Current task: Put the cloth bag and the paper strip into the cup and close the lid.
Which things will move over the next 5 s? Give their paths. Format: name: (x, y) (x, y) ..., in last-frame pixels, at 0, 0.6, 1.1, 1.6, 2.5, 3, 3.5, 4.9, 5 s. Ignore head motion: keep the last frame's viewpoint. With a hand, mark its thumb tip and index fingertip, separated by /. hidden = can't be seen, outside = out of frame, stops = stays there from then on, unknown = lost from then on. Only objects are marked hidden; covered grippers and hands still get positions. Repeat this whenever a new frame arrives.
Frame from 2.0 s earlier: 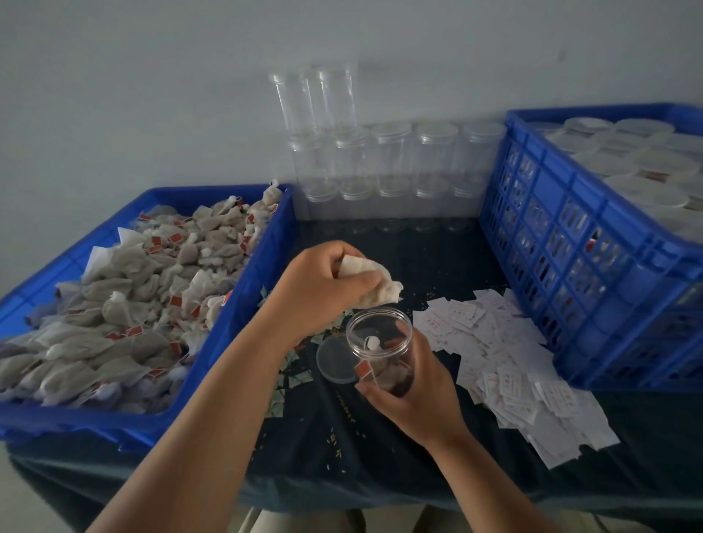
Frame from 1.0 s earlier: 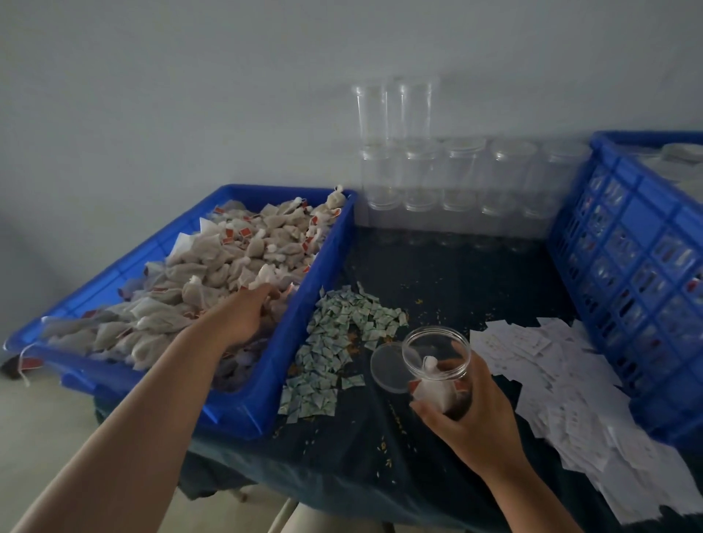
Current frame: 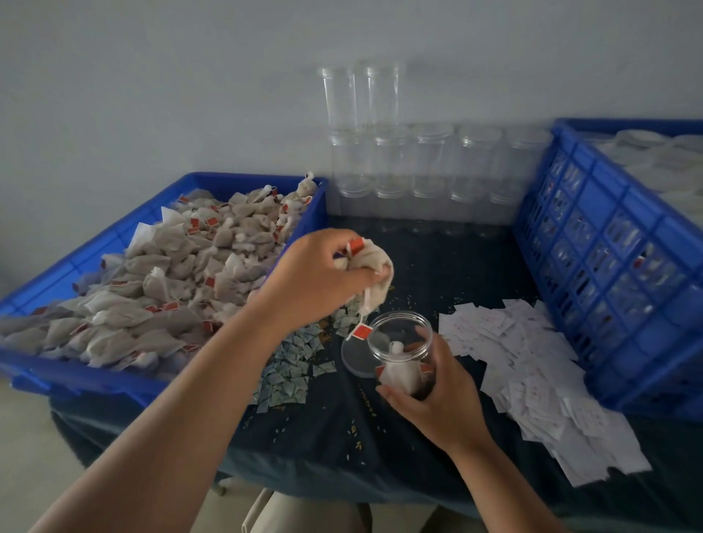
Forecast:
clear plastic cup: (402, 354) (411, 351) (420, 356) (416, 347) (416, 352) (423, 351) stops
white cloth bags with red tags: (368, 275) (402, 304) (426, 354) (420, 360) (418, 367) (424, 363) (430, 360) (425, 373) (425, 373)
left hand: (381, 270)/(371, 272) (422, 285)/(424, 280) (434, 341)/(412, 377) (341, 326)/(349, 305) (396, 283)/(401, 286) unknown
right hand: (378, 393)/(407, 333) (383, 388)/(419, 328) (385, 387)/(415, 332) (390, 381)/(425, 328) (386, 384)/(429, 321) unknown

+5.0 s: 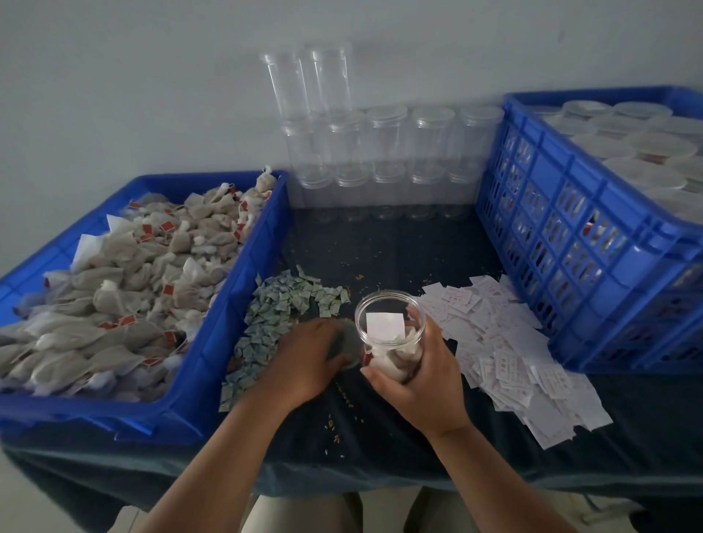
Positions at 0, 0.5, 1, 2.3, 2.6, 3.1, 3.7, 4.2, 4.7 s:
clear plastic cup: (391, 336) (384, 340) (394, 349) (397, 346) (400, 339) (404, 328) (400, 334) (395, 344) (450, 338)
clear round lid: (344, 344) (346, 288) (389, 328) (394, 331) (397, 326) (400, 315) (396, 315) (397, 316) (455, 312)
left hand: (354, 356)/(348, 325) (350, 280)/(348, 269) (415, 350)/(404, 295) (411, 328)/(414, 319) (426, 322)/(409, 303) (437, 315)/(389, 273) (425, 329)/(392, 272) (403, 318)/(388, 302) (436, 285)/(448, 296)
right hand: (365, 373)/(405, 307) (363, 372)/(395, 310) (357, 376)/(377, 330) (360, 382)/(380, 339) (355, 374)/(377, 326) (378, 345)/(407, 310) (367, 360)/(406, 311) (407, 331)/(409, 306) (422, 341)/(444, 284)

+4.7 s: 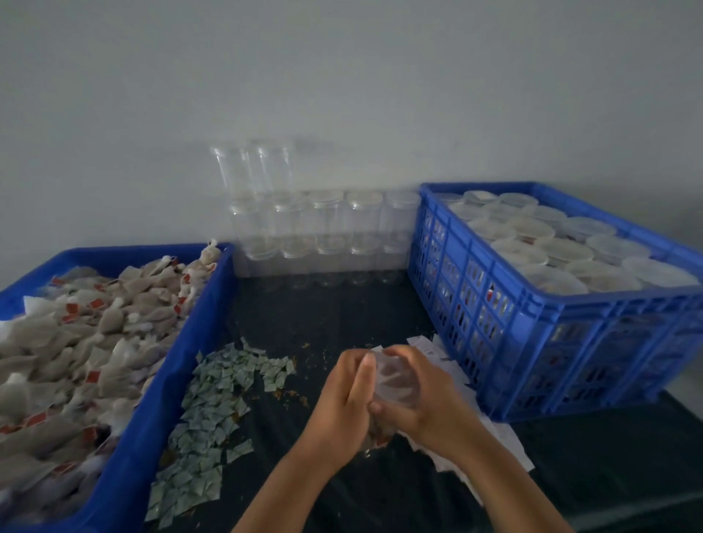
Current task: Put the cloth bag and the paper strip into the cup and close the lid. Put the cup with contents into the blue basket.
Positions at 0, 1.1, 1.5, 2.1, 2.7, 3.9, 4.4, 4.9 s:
clear plastic cup: (384, 404) (598, 136) (560, 165) (541, 210) (539, 197) hidden hidden hidden
clear round lid: (390, 377) (603, 117) (571, 147) (543, 205) (541, 199) hidden hidden hidden
left hand: (372, 355)/(384, 362) (570, 254)/(536, 276) (559, 252)/(531, 271) (561, 250)/(527, 267) (559, 250)/(532, 273) (325, 374)/(318, 392) (307, 361)/(308, 380) (313, 367)/(311, 384)
right hand: (363, 409)/(380, 351) (571, 131)/(620, 104) (541, 164)/(579, 145) (520, 203)/(548, 201) (512, 164)/(528, 155) (320, 320)/(334, 290) (267, 178)/(306, 155) (261, 168)/(299, 154)

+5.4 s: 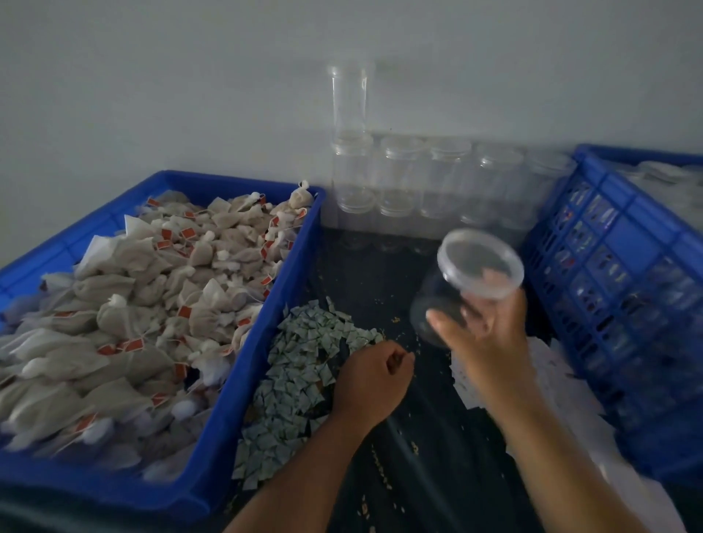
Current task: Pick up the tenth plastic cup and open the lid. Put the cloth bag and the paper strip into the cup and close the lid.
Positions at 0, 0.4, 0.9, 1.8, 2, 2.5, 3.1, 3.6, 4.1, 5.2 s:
clear plastic cup: (461, 295) (454, 399) (456, 419) (446, 411) (441, 423) (480, 405) (455, 414) (446, 418) stops
clear round lid: (480, 263) (460, 376) (466, 404) (441, 391) (446, 426) (392, 363) (387, 417) (379, 414) stops
bunch of white cloth bags: hidden hidden hidden hidden hidden hidden hidden hidden (208, 272) (467, 339)
left hand: (409, 354)/(401, 369) (395, 342)/(400, 363) (499, 452)/(497, 374) (447, 384)/(384, 361) (472, 484)/(487, 366) (380, 324)/(388, 314) (385, 375)/(382, 359) (241, 317)/(234, 281) (215, 279)/(219, 283) (492, 302)/(494, 297)
right hand: (426, 323)/(476, 270) (417, 430)/(469, 370) (411, 433)/(454, 372) (406, 431)/(457, 371) (399, 445)/(442, 377) (431, 424)/(491, 380) (413, 445)/(462, 383) (413, 464)/(449, 385) (416, 452)/(449, 383) (411, 448)/(444, 382)

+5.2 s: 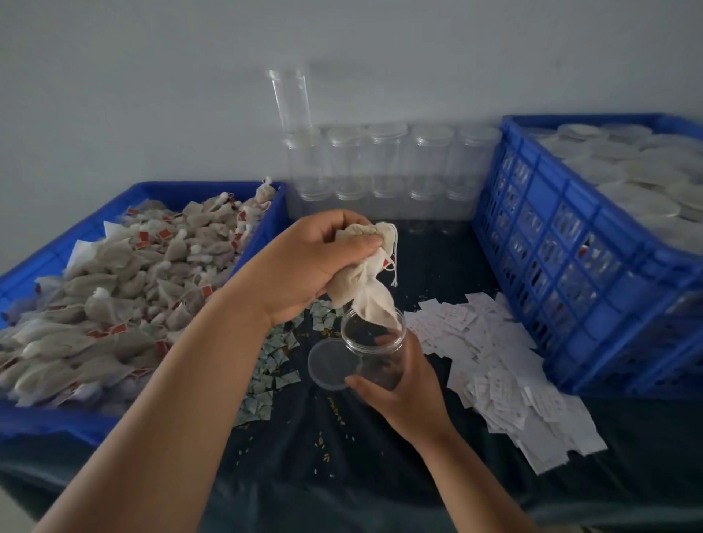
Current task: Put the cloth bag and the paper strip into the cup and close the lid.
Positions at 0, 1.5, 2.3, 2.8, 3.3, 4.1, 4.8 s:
bunch of white cloth bags: (362, 273) (377, 365) (372, 365) (372, 364) (373, 365) (373, 372) (372, 376)
white cloth bags with red tags: hidden hidden (210, 301) (190, 271) (289, 244) (370, 281) (370, 345)
left hand: (376, 241)/(381, 237) (342, 268)/(344, 278) (200, 330)/(212, 308) (183, 283)/(186, 289) (273, 244)/(285, 249) (357, 280)/(362, 283) (350, 308)/(374, 318)

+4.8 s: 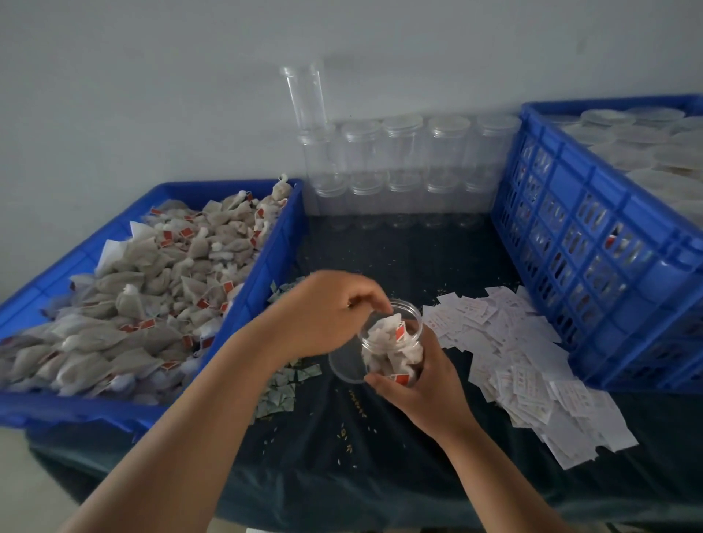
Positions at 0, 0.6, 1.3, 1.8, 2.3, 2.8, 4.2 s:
clear plastic cup: (392, 344) (392, 343) (390, 344) (396, 343) (397, 340) (398, 342) (444, 359)
bunch of white cloth bags: (392, 369) (392, 367) (390, 368) (396, 370) (398, 370) (398, 371) (442, 388)
white cloth bag with red tag: hidden hidden (316, 262) (397, 334) (398, 340) (400, 340) (446, 362)
small green packet: hidden hidden hidden hidden hidden (297, 319) (456, 341)
left hand: (369, 302)/(394, 311) (225, 307)/(237, 301) (323, 238)/(318, 250) (392, 311)/(378, 349) (297, 352)/(299, 348) (297, 316)/(299, 324) (394, 319)/(400, 316)
right hand: (368, 376)/(393, 329) (367, 382)/(390, 328) (366, 376)/(392, 325) (368, 375)/(393, 331) (374, 367)/(398, 329) (379, 363)/(397, 330) (418, 391)/(451, 341)

